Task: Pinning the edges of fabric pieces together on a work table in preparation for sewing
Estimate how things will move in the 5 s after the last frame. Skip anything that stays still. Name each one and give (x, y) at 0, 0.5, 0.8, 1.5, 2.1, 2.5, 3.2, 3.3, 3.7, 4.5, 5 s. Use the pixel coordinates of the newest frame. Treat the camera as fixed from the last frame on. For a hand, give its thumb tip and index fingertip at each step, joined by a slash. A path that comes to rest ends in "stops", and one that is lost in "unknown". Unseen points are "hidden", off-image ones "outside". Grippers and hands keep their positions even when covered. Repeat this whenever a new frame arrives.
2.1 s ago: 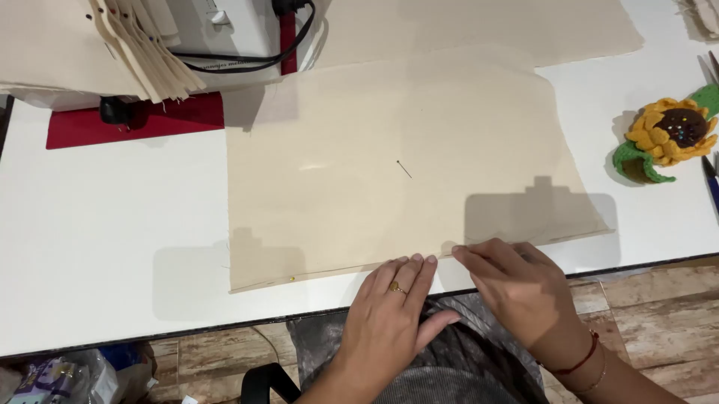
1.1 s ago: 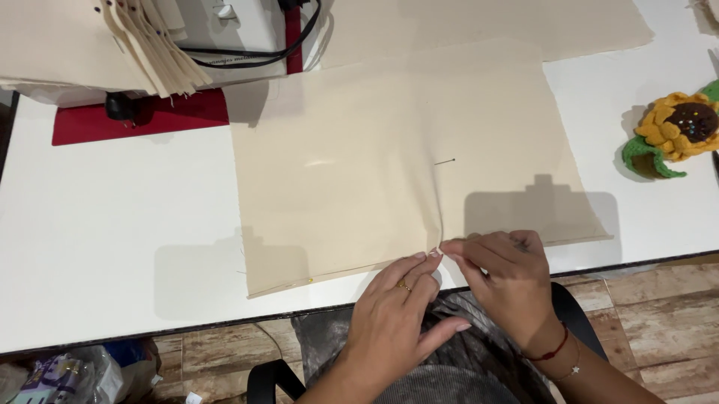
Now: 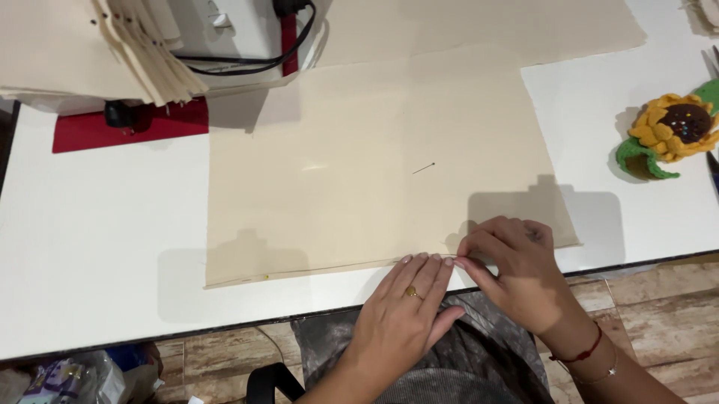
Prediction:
black-headed sewing pin: (424, 168) (424, 168) (424, 168) (424, 168) (424, 168) (424, 168) (424, 168) (424, 168) (424, 168) (485, 153) (571, 236)
left hand: (466, 309)/(448, 264) (478, 303)/(452, 256) (484, 309)/(465, 253) (504, 305)/(492, 250) (526, 301)/(512, 246) (541, 308)/(527, 243) (564, 307)/(548, 238) (566, 307)/(550, 238) (569, 306)/(559, 235) (566, 300)/(554, 237) (566, 298)/(550, 239)
right hand: (462, 260)/(466, 254) (472, 258)/(480, 246) (480, 252)/(495, 252) (511, 250)/(526, 249) (533, 250)/(545, 247) (553, 243)/(557, 242) (560, 241)/(570, 248) (565, 241)/(580, 246) (576, 213)/(580, 198) (487, 157)/(486, 157) (587, 248)/(575, 237)

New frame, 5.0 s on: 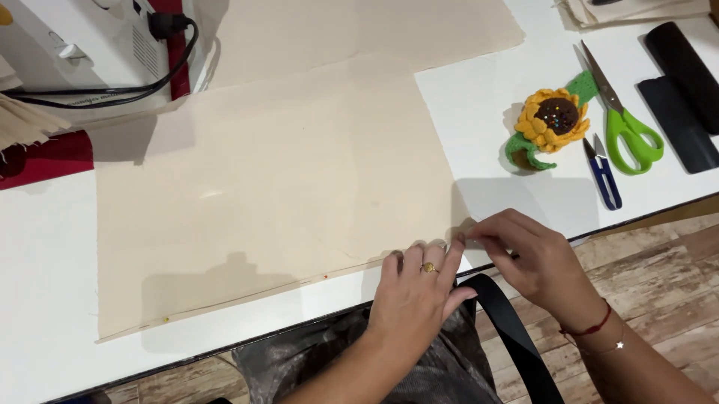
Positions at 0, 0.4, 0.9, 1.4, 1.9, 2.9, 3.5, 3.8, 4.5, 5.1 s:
black-headed sewing pin: (462, 236) (452, 235) (446, 238) (442, 238) hidden hidden hidden hidden (447, 244) (447, 244)
left hand: (476, 293)/(454, 238) (464, 306)/(437, 252) (464, 308)/(436, 256) (463, 311)/(437, 260) (461, 308)/(429, 272) (460, 308)/(425, 275) (460, 307)/(425, 275) (460, 309)/(424, 276) (452, 300)/(423, 280) (437, 310)/(421, 282)
right hand: (483, 244)/(470, 235) (472, 243)/(456, 230) (471, 244)/(452, 233) (467, 242)/(448, 234) (461, 236)/(441, 241) (463, 232)/(446, 235) (451, 237)/(440, 239) (449, 237)/(437, 240) (470, 251)/(457, 238) (465, 282)/(446, 241)

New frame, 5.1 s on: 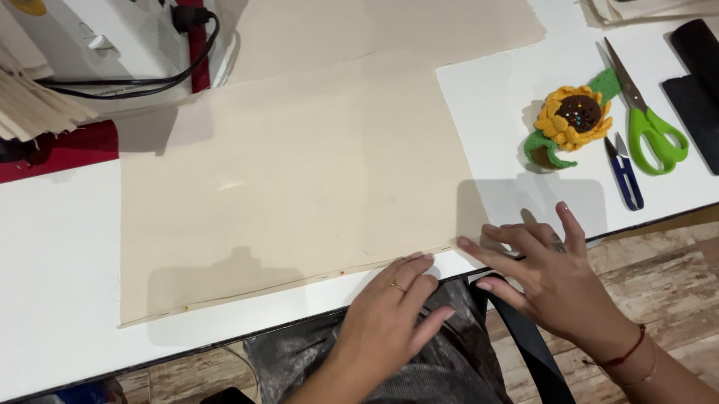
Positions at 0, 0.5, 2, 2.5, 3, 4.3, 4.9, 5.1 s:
beige fabric piece: (292, 185) (297, 182) (295, 187) (295, 187) (295, 187) (46, 70) outside outside
blue thread snips: (625, 173) (625, 173) (503, 219) hidden hidden hidden hidden hidden
left hand: (452, 309)/(436, 280) (352, 249)/(360, 226) (302, 298)/(302, 292) unknown
right hand: (480, 282)/(462, 240) (549, 249)/(551, 219) (502, 234)/(504, 215) unknown

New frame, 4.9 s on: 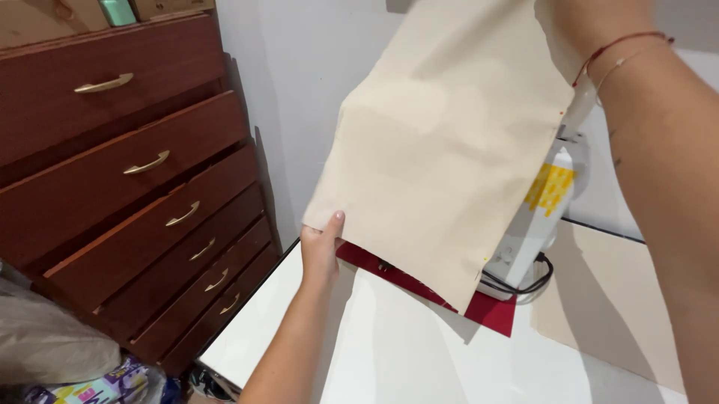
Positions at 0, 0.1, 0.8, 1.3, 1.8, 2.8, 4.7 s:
beige fabric piece: (444, 146) (449, 145) (453, 285) stops
beige fabric piece: (612, 303) (612, 303) (612, 303) (705, 325) outside outside outside
left hand: (344, 209)/(327, 201) (344, 211)/(329, 202) (326, 237)/(313, 219) (580, 373)/(596, 365) (601, 354)/(605, 344) (579, 336)/(579, 335) (540, 263)/(566, 267)
right hand: (643, 116)/(626, 109) (585, 96)/(572, 93) (665, 237)/(655, 231) (661, 386)/(660, 372) (677, 382)/(667, 371) (682, 385)/(668, 372) unknown

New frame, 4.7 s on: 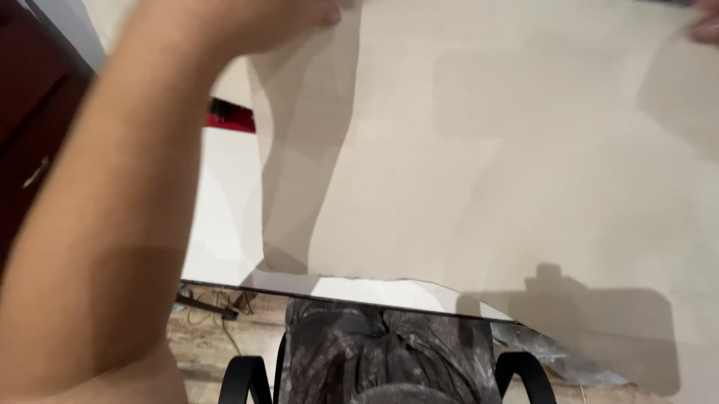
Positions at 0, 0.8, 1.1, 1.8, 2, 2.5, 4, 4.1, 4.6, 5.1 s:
beige fabric piece: (483, 157) (435, 175) (438, 168) (422, 171) (407, 172) (392, 170) (386, 172) (384, 172) (389, 177) (403, 176)
left hand: (323, 42)/(345, 37) (372, 217)/(376, 191) (324, 245)/(327, 207) (306, 257)/(310, 245) (306, 257)/(307, 251) (304, 243)/(301, 244) (298, 255)/(296, 241) (315, 268)/(307, 242) (339, 306)/(309, 243) (350, 305)/(324, 249)

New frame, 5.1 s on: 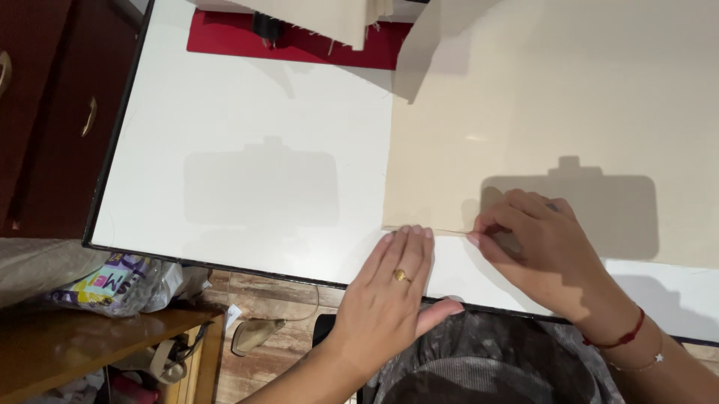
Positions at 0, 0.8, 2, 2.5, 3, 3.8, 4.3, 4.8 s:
beige fabric piece: (562, 129) (586, 130) (618, 127) (610, 129) (624, 129) (624, 136) (616, 138) (615, 134)
left hand: (467, 309)/(429, 233) (499, 324)/(467, 236) (523, 319)/(496, 234) (544, 328)/(526, 240) (581, 355)/(557, 242) (612, 348)/(580, 245) (632, 350)/(606, 248) (649, 344)/(636, 254)
right hand: (479, 241)/(483, 237) (502, 241)/(512, 244) (549, 247)/(554, 245) (553, 256)/(565, 250) (572, 253)/(594, 253) (618, 255)/(627, 259) (647, 258)/(655, 264) (676, 263)/(686, 270)

